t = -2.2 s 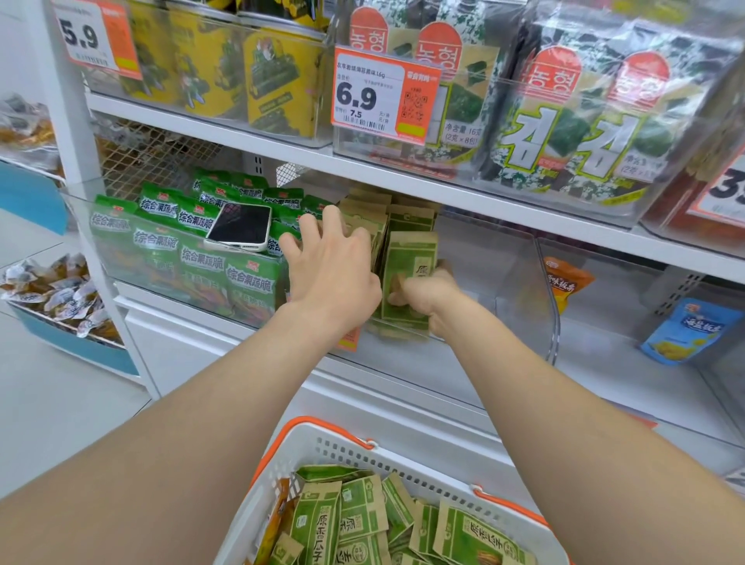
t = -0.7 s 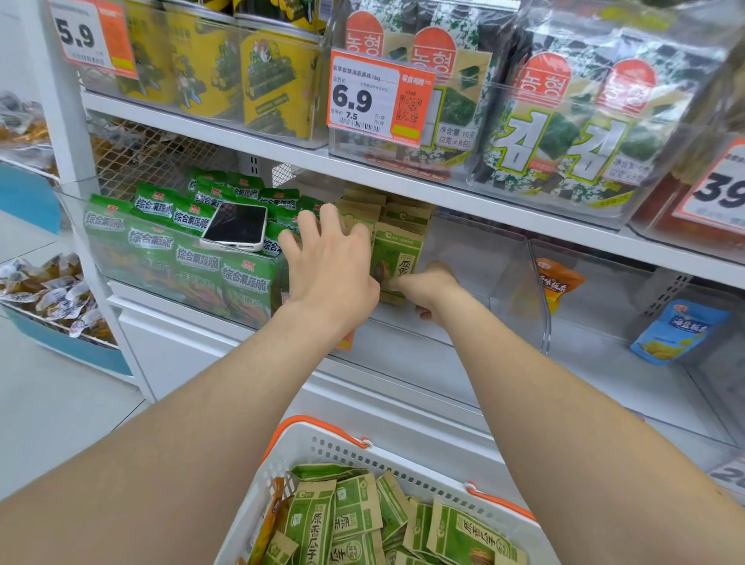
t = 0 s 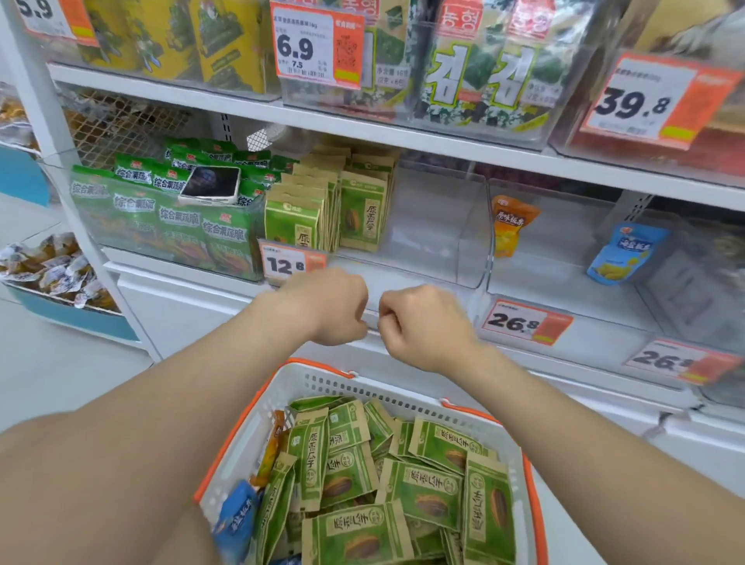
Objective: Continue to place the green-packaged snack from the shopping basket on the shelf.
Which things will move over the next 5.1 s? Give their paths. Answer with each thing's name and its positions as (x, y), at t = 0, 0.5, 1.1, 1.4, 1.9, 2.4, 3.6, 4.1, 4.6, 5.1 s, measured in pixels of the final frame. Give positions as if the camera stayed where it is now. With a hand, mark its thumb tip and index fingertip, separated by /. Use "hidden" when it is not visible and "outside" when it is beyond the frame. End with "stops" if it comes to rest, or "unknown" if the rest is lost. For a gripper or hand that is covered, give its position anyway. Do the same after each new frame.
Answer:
green sunflower seed packet: (489, 510) (489, 510) (501, 537) (436, 483) (407, 384) (405, 327) (360, 215) stops
left hand: (359, 324)/(349, 323) (395, 447)/(383, 435) (411, 448)/(407, 441) (372, 414)/(392, 406) (387, 356)/(388, 361) (393, 294)/(379, 289) (335, 237)/(316, 189) (336, 234)/(319, 184) (346, 261)/(331, 265) (357, 435)/(347, 433)
right hand: (388, 318)/(389, 325) (483, 479)/(466, 467) (499, 508)/(488, 503) (429, 461)/(418, 446) (416, 380)/(397, 365) (398, 321)/(405, 311) (369, 216)/(383, 201) (354, 230)/(381, 230) (364, 252)/(379, 262) (417, 419)/(433, 417)

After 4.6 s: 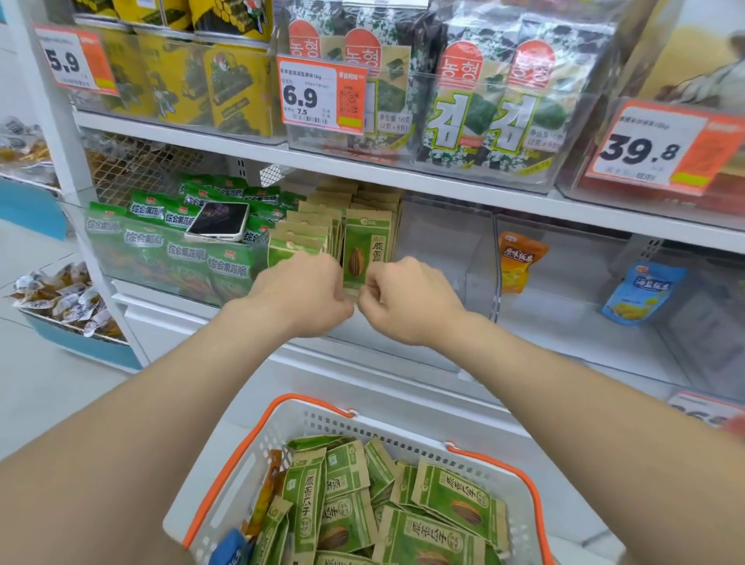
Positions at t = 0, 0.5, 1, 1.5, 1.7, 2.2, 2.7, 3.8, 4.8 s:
green sunflower seed packet: outside outside outside outside outside (393, 442) (382, 347) (373, 252) (361, 264)
left hand: (346, 301)/(331, 305) (356, 485)/(345, 482) outside/(376, 556) outside outside/(393, 550) (417, 408)/(389, 376) (356, 284)/(364, 318) (332, 274)/(317, 223) (350, 265)/(350, 254)
right hand: (365, 293)/(381, 302) (419, 472)/(436, 471) (424, 489)/(436, 490) (417, 477)/(417, 468) (429, 467)/(447, 465) (409, 434)/(388, 395) (391, 365)/(378, 337) (382, 252)/(383, 245) (386, 270)/(386, 276)

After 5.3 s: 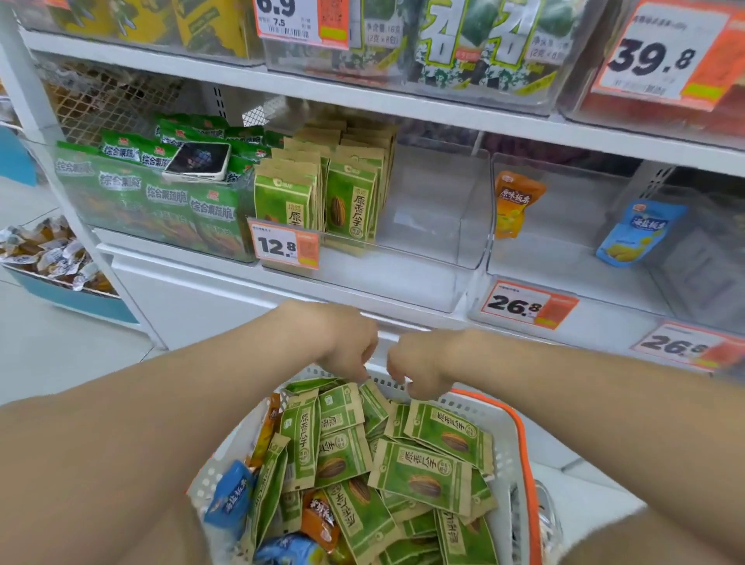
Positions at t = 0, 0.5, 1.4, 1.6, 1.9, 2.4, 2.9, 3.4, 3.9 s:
green sunflower seed packet: (449, 435) (446, 439) (397, 401) (378, 343) (393, 269) (380, 203) (359, 211) (348, 208) (350, 209)
left hand: (369, 375)/(359, 364) (386, 388)/(386, 379) (379, 387)/(355, 363) (390, 328)/(388, 331) (391, 255)/(398, 257) (371, 189)/(359, 193) (315, 217)/(302, 148) (314, 222)/(294, 155) (326, 204)/(327, 170)
right hand: (412, 383)/(407, 381) (450, 437)/(436, 438) (392, 339)/(378, 329) (399, 283)/(394, 267) (404, 217)/(416, 198) (396, 202)/(403, 177) (364, 210)/(377, 196) (347, 206)/(373, 207) (359, 208)/(373, 217)

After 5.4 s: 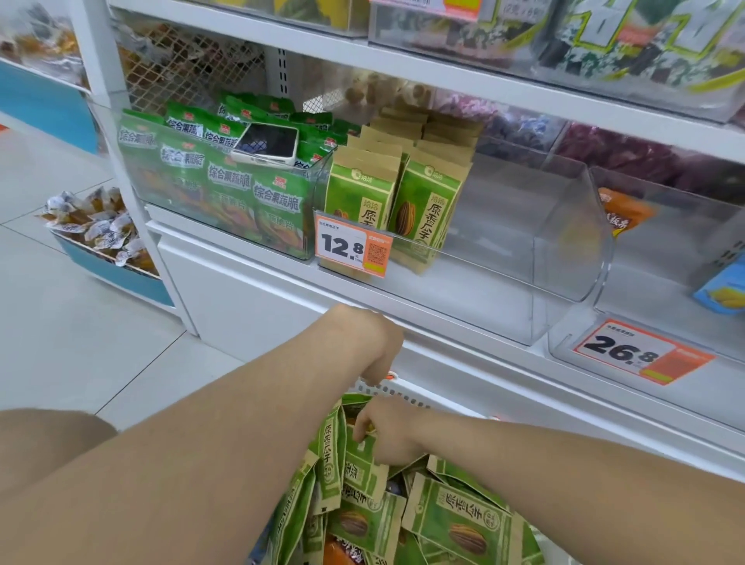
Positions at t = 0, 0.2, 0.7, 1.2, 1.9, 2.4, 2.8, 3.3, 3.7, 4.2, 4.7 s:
green sunflower seed packet: (364, 463) (373, 449) (401, 395) (442, 322) (455, 200) (414, 218) stops
green sunflower seed packet: hidden (398, 454) (398, 454) (398, 454) (398, 454) (398, 454) (398, 454) (398, 454) (398, 454) (384, 458) (394, 432)
left hand: (370, 377)/(376, 359) (347, 374)/(371, 364) (385, 373)/(389, 360) (442, 263)/(438, 256) (373, 205)/(377, 144) (371, 220)/(368, 147) (379, 207)/(395, 154) (385, 363)/(373, 346) (392, 378)/(388, 348) (400, 364)/(395, 339) (365, 370)/(398, 337)
right hand: (381, 446)/(361, 438) (384, 426)/(392, 437) (423, 340)/(418, 361) (478, 270)/(468, 294) (469, 206)/(481, 193) (423, 214)/(453, 225) (447, 214)/(460, 217) (414, 396)/(409, 389) (420, 430)/(396, 420) (413, 455)/(411, 446) (421, 409)/(419, 409)

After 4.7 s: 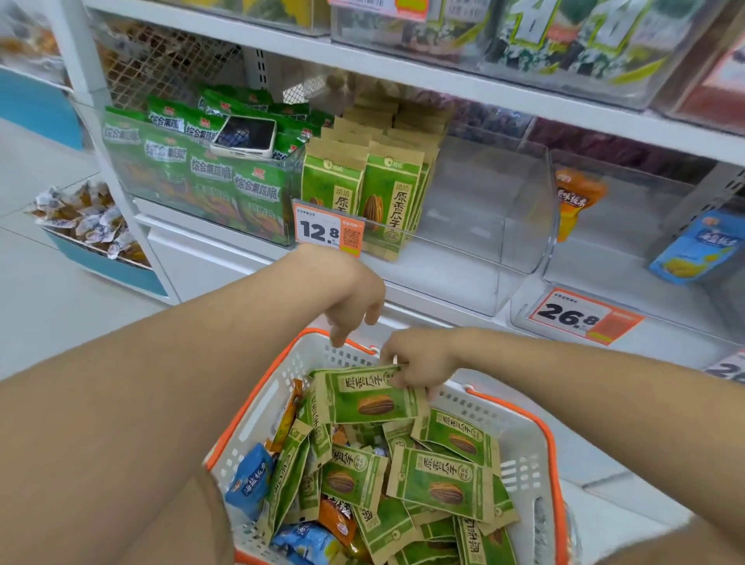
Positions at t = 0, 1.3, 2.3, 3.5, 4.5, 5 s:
green sunflower seed packet: (370, 396) (410, 229) (389, 207) (386, 214) stops
green sunflower seed packet: (441, 483) (441, 483) (441, 483) (441, 483) (439, 531) (440, 558)
left hand: (343, 342)/(374, 313) (394, 186)/(399, 213) (334, 198)/(346, 155) (392, 387)/(377, 375) (406, 385)/(390, 374) (407, 397)/(396, 386)
right hand: (397, 377)/(396, 378) (425, 197)/(407, 213) (389, 205)/(418, 196) (458, 408)/(450, 406) (430, 505)/(433, 484) (426, 531)/(420, 503)

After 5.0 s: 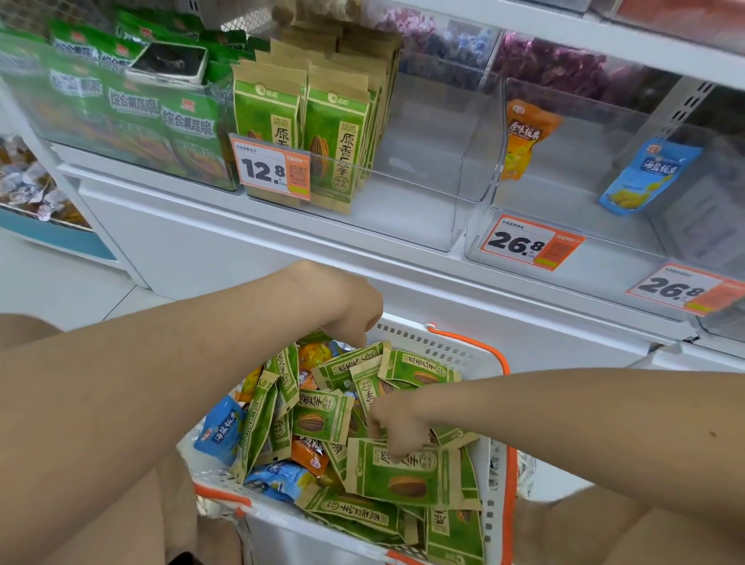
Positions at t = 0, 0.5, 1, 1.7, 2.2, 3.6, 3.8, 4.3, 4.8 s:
green sunflower seed packet: (403, 475) (343, 320) (368, 174) (385, 28) (328, 153) (326, 142) stops
green sunflower seed packet: (284, 375) (284, 375) (284, 375) (284, 375) (284, 375) (283, 367) (289, 369) (302, 308) (343, 239)
left hand: (366, 334)/(354, 325) (316, 249)/(312, 242) (350, 96)/(363, 130) (241, 96)/(268, 57) (254, 104)/(282, 70) (308, 255)/(300, 250) (311, 247)/(310, 246) (279, 262)/(301, 237) (331, 156)/(322, 182)
right hand: (390, 455)/(387, 433) (345, 276)/(334, 272) (410, 126)/(389, 160) (414, 25)/(419, 6) (338, 131)/(362, 156) (302, 376)/(280, 362) (287, 372)/(296, 366) (317, 310)/(312, 299) (337, 223)/(345, 184)

